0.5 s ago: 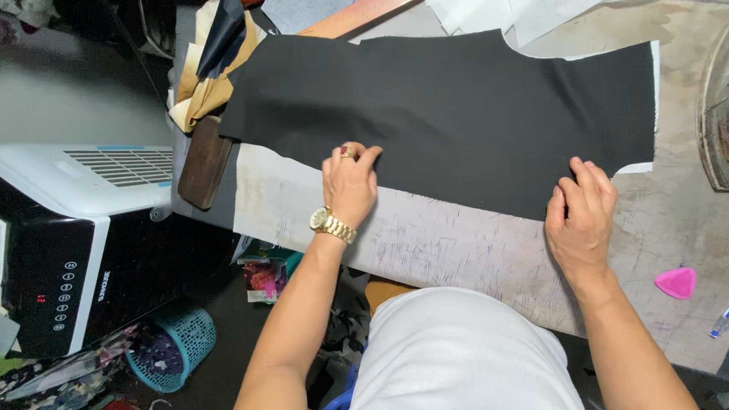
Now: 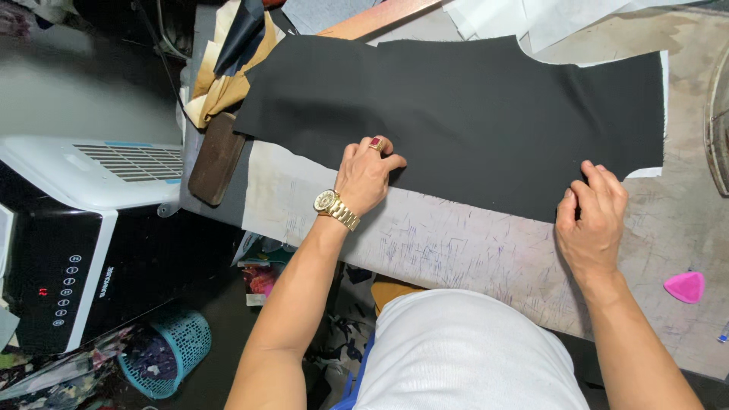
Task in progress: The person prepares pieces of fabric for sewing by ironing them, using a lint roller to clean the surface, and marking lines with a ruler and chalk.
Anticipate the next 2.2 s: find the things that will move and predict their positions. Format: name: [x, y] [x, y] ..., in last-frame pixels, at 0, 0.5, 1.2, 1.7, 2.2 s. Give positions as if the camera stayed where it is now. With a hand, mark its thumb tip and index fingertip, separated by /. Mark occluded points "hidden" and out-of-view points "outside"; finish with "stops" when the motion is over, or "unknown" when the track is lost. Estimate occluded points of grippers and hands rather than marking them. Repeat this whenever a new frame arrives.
wooden ruler: [393, 14] [393, 14] outside outside [384, 253]
left hand: [377, 164]/[400, 163] [351, 148]/[376, 141] [395, 21]/[391, 7] [388, 39]/[389, 5] [395, 304]/[366, 279]

